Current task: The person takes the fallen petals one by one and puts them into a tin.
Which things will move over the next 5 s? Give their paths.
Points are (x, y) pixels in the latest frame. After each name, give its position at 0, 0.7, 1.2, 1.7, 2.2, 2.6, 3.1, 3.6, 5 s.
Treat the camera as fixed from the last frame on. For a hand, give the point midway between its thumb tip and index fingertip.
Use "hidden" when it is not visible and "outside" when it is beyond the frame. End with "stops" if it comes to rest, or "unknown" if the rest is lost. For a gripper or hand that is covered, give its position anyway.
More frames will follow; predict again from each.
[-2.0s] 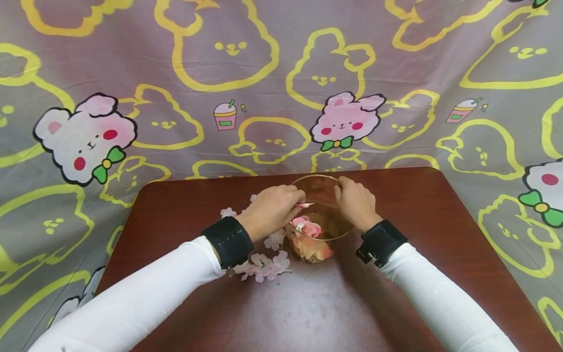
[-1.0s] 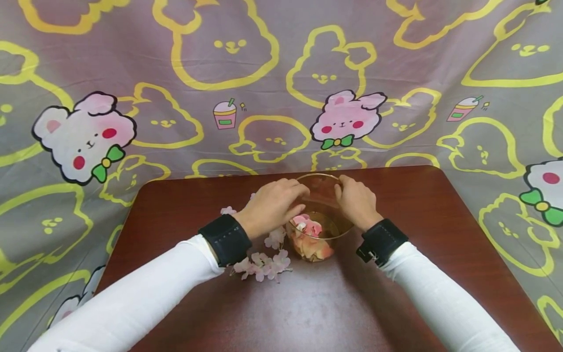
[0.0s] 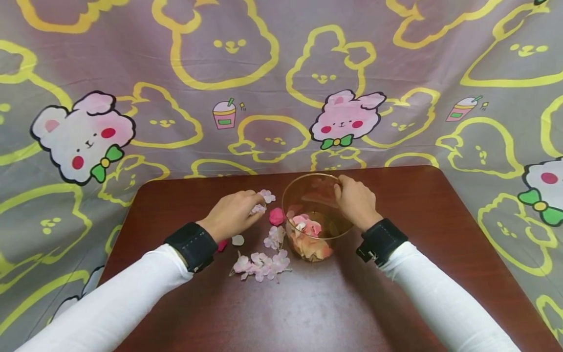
small white petal: (238, 240) (238, 240) (240, 241) (239, 242) (242, 233) (247, 223) (255, 208) (263, 193) hidden
left hand: (253, 208) (239, 230) (234, 236) (232, 237) (233, 230) (238, 220) (244, 211) (253, 195) (290, 203)

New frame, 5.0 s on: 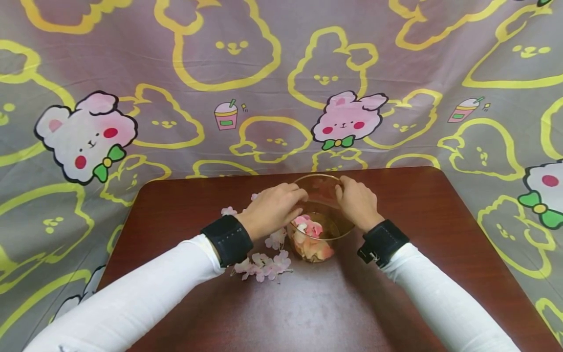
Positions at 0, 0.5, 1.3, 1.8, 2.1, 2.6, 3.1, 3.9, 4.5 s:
bright pink rose petal: (278, 217) (278, 217) (278, 217) (280, 219) (276, 223) (270, 227) (270, 219) (272, 203) (275, 190)
left hand: (291, 204) (280, 189) (263, 204) (268, 216) (263, 220) (258, 224) (259, 216) (259, 204) (262, 192)

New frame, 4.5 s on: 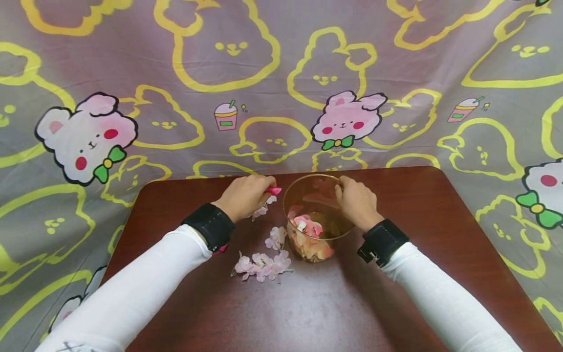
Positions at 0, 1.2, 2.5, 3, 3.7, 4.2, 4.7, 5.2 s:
bright pink rose petal: (274, 191) (307, 203) (316, 230) stops
left hand: (262, 192) (293, 204) (294, 203) (266, 192) (242, 212) (232, 222) (221, 233) (218, 240)

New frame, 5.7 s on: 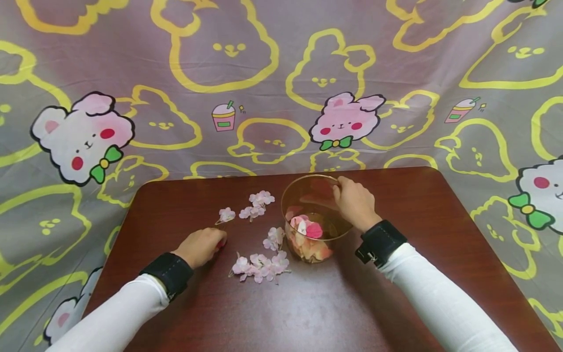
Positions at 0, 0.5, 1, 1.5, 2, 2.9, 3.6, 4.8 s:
deep pink rose petal: (218, 245) (227, 232) (238, 218) (248, 205) (261, 192) (302, 196) (311, 216) hidden
left hand: (211, 244) (219, 232) (232, 218) (242, 206) (256, 195) (293, 200) (298, 210) (261, 199)

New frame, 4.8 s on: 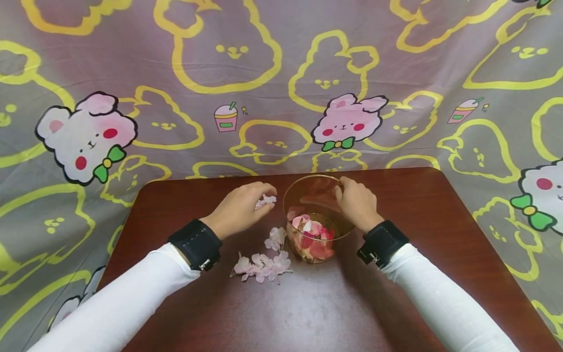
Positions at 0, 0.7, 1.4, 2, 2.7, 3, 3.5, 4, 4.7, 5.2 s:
pale pink blossom sprig: (243, 266) (243, 266) (242, 268) (240, 264) (245, 240) (252, 229) (262, 215) (272, 198) (295, 192) (310, 205)
left hand: (263, 199) (238, 246) (233, 263) (230, 256) (233, 233) (241, 221) (249, 210) (257, 197) (281, 189) (295, 201)

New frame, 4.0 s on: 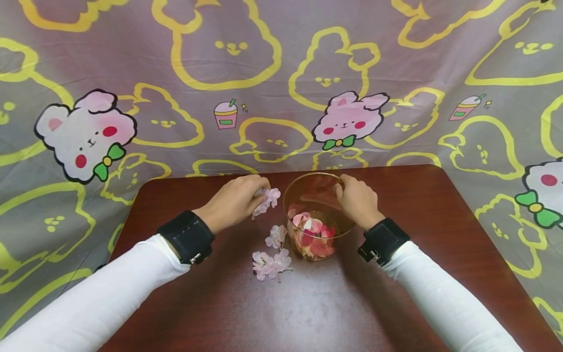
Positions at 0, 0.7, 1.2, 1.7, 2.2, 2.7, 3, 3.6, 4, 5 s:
pale pink blossom sprig: (272, 197) (295, 190) (310, 203) (314, 226) stops
left hand: (257, 195) (281, 187) (295, 199) (303, 211) (301, 205) (285, 187) (269, 185) (248, 196) (228, 194) (222, 218)

